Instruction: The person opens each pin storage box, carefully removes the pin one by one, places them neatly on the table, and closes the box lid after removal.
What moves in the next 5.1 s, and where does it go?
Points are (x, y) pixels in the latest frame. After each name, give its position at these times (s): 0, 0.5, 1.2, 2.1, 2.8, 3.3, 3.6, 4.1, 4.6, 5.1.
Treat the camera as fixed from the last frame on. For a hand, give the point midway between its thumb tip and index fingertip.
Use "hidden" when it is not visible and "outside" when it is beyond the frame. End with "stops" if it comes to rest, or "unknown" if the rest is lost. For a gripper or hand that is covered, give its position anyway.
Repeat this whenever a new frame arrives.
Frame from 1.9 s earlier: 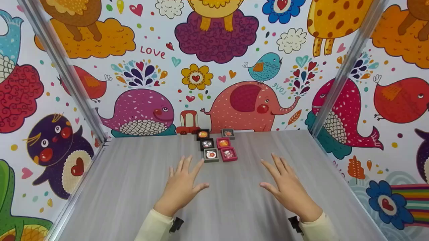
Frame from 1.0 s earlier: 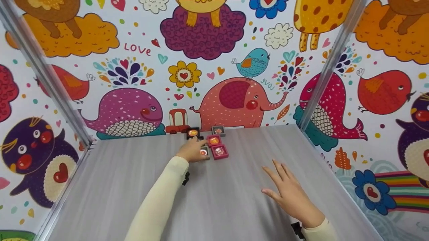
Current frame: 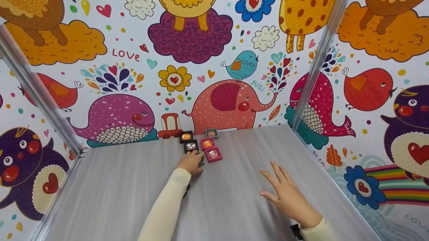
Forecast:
gray pin box: (201, 161) (203, 171) (207, 167) (217, 158) (216, 157) (217, 155) (218, 154) (213, 156) (213, 159) (203, 160)
white pin with red flower: (200, 163) (202, 170) (206, 167) (215, 158) (215, 156) (218, 153) (219, 152) (215, 152) (219, 157) (247, 147)
left hand: (203, 165) (204, 171) (211, 170) (222, 164) (223, 161) (216, 153) (212, 150) (209, 150) (212, 155) (198, 157)
right hand: (259, 185) (256, 188) (233, 158) (219, 158) (218, 157) (220, 155) (222, 152) (215, 153) (212, 162) (240, 151)

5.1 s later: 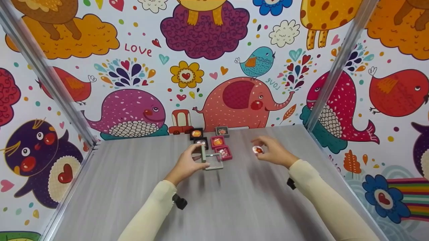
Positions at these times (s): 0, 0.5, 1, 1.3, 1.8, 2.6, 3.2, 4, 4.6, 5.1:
gray pin box: (212, 161) (203, 172) (203, 174) stops
pink pin box: (225, 153) (225, 153) (225, 153) (225, 153) (225, 153) (221, 155) (227, 163) (232, 163) (216, 181) (215, 182)
white pin with red flower: (258, 151) (263, 168) (262, 171) (259, 171) hidden hidden hidden (263, 174) stops
red cartoon pin: (224, 153) (224, 153) (224, 153) (224, 153) (224, 153) (222, 153) (229, 161) (233, 159) (219, 171) (217, 171)
left hand: (207, 157) (196, 168) (196, 172) (196, 172) (183, 184) (173, 191) (172, 190) (172, 176) (210, 172) (216, 174)
right hand: (251, 153) (257, 168) (256, 173) (253, 170) (232, 160) (229, 165) (232, 171) (234, 164) (222, 177) (220, 178)

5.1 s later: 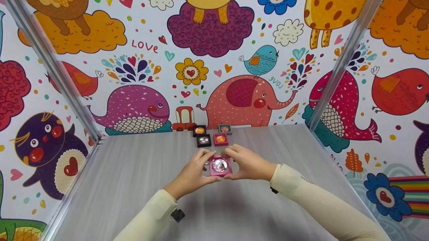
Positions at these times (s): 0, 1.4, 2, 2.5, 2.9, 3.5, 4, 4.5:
left hand: (219, 168) (227, 171) (226, 170) (227, 170) (224, 165) (214, 157) (212, 159) (210, 160)
right hand: (222, 172) (222, 166) (221, 166) (222, 168) (223, 165) (225, 162) stops

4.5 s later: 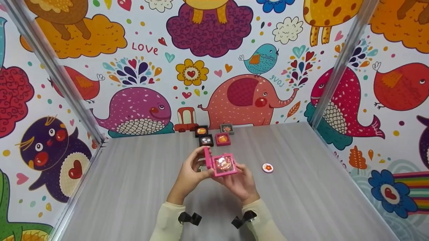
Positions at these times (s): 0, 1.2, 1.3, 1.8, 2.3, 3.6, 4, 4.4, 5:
pink pin box: (223, 165) (217, 174) (216, 177) (210, 194) stops
pink pin box: (223, 139) (223, 139) (223, 139) (223, 139) (223, 139) (223, 139) (223, 139) (223, 139) (226, 149)
red cartoon pin: (225, 164) (221, 171) (222, 168) (242, 156) (266, 158) (270, 182) stops
orange cartoon pin: (223, 139) (223, 139) (223, 139) (223, 139) (223, 139) (223, 139) (223, 139) (223, 139) (227, 149)
left hand: (212, 160) (211, 167) (210, 171) (201, 192) (202, 190) (198, 191) (188, 198) (174, 201) (178, 202)
right hand: (229, 161) (216, 175) (218, 174) (237, 161) (259, 164) (257, 166) (233, 146) (230, 150) (228, 156)

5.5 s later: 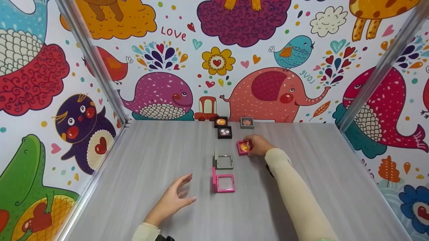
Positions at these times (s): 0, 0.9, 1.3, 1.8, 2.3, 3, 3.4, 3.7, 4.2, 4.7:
pink pin box: (244, 147) (252, 162) (250, 164) (246, 165) (243, 164) (239, 158) (240, 162) (242, 163) (244, 168) (243, 170)
orange cartoon pin: (245, 147) (252, 162) (250, 164) (245, 165) (243, 164) (239, 158) (238, 162) (240, 164) (242, 168) (242, 171)
left hand: (194, 188) (203, 187) (211, 183) (233, 168) (238, 165) (240, 159) (245, 162) (248, 166) (250, 171) (251, 173)
right hand: (245, 151) (250, 165) (248, 168) (242, 169) (239, 168) (246, 157) (241, 161) (242, 164) (243, 167) (244, 168)

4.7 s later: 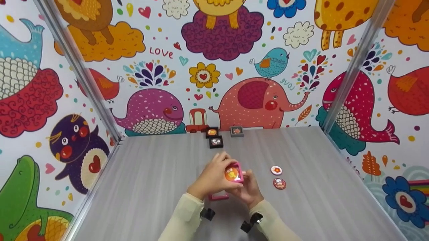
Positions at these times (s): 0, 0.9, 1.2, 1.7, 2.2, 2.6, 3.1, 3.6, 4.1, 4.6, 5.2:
pink pin box: (233, 173) (232, 173) (233, 173) (233, 171) (234, 172) (235, 172) (228, 174) (224, 186) (221, 214) stops
orange cartoon pin: (232, 173) (230, 173) (231, 173) (229, 172) (235, 172) (236, 171) (229, 174) (229, 185) (268, 183) (283, 200) (282, 202)
left hand: (241, 177) (237, 174) (238, 174) (235, 166) (231, 167) (227, 168) (220, 172) (222, 181) (214, 210) stops
right hand: (234, 172) (234, 173) (236, 174) (236, 172) (238, 172) (240, 172) (234, 168) (226, 190) (263, 188) (279, 206) (268, 180)

